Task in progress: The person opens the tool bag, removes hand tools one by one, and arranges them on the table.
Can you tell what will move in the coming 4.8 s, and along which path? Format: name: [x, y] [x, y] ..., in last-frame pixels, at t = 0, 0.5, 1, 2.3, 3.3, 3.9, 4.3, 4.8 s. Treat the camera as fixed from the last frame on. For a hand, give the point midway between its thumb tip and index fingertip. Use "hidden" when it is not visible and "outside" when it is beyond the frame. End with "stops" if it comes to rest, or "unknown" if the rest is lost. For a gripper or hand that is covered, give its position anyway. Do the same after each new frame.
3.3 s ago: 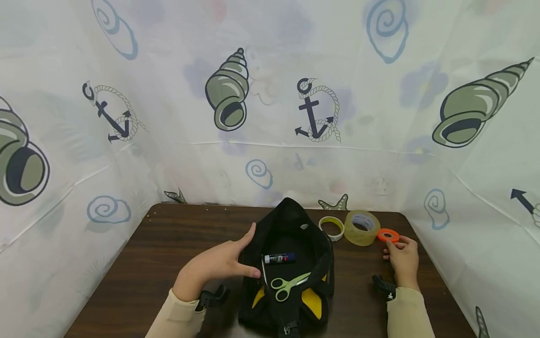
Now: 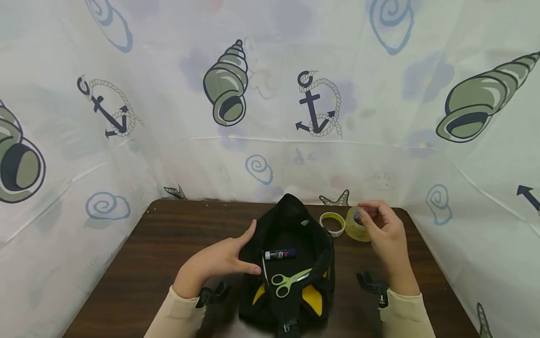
blue and white glue stick: [280, 253] [280, 253] [280, 253] [274, 248] [343, 219] [349, 245] [347, 252] [344, 252]
right hand: [351, 208] [301, 221] [273, 229] [276, 250] [338, 225] [341, 251] stops

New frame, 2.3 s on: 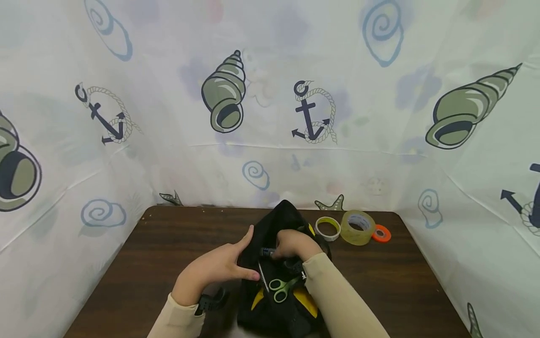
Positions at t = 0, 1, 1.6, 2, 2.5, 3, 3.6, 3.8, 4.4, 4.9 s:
blue and white glue stick: [272, 253] [339, 223] [345, 248] [342, 255] [340, 255] stops
right hand: [274, 255] [334, 229] [337, 254] [334, 259] [334, 258] [330, 255] [330, 254] [330, 255] [338, 237] [307, 238]

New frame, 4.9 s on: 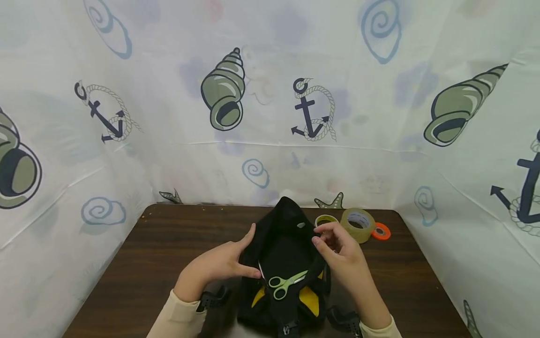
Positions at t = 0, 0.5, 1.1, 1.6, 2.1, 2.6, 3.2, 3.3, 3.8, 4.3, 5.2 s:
light green scissors: [286, 283] [286, 283] [286, 283] [277, 246] [285, 254] [278, 257] [276, 261] [275, 262] [272, 266] [271, 270] [286, 241]
right hand: [306, 236] [263, 243] [264, 261] [264, 246] [274, 243] [270, 248] [274, 252] [272, 254] [268, 257] [264, 260] [273, 228]

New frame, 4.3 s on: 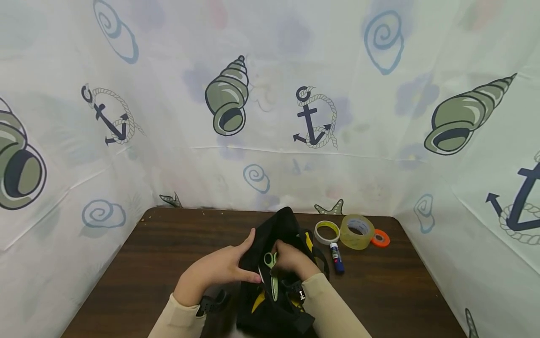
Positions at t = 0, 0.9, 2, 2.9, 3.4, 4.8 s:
light green scissors: [273, 272] [289, 243] [349, 242] [355, 265] stops
right hand: [267, 262] [277, 230] [346, 230] [351, 254] [350, 259] [358, 249]

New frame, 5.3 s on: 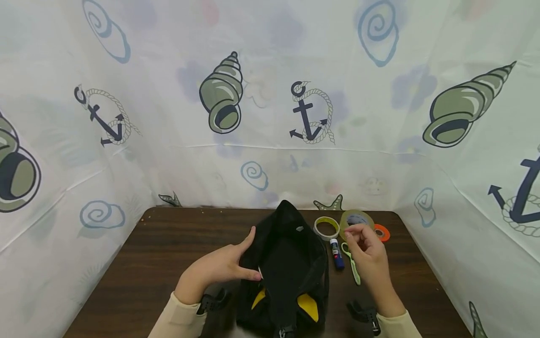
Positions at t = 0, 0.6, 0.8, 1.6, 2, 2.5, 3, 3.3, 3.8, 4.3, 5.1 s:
black and silver utility knife: [261, 273] [261, 273] [261, 273] [261, 273] [261, 273] [261, 273] [265, 271] [267, 268] [267, 267] [266, 265] [275, 253]
right hand: [337, 234] [291, 237] [277, 241] [260, 251] [253, 262] [259, 268] [264, 269] [268, 264] [265, 259] [263, 257] [271, 235]

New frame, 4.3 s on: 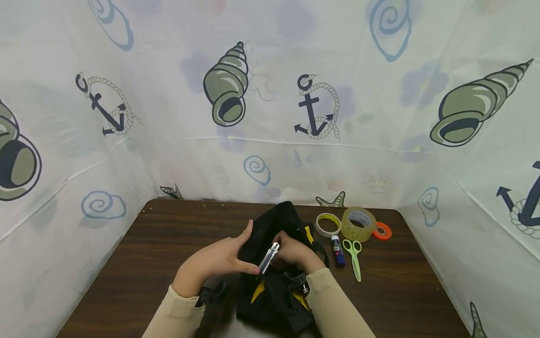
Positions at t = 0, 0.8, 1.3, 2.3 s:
black and silver utility knife: [267, 260] [278, 249] [344, 236] [383, 251]
right hand: [265, 253] [274, 231] [338, 207] [376, 231]

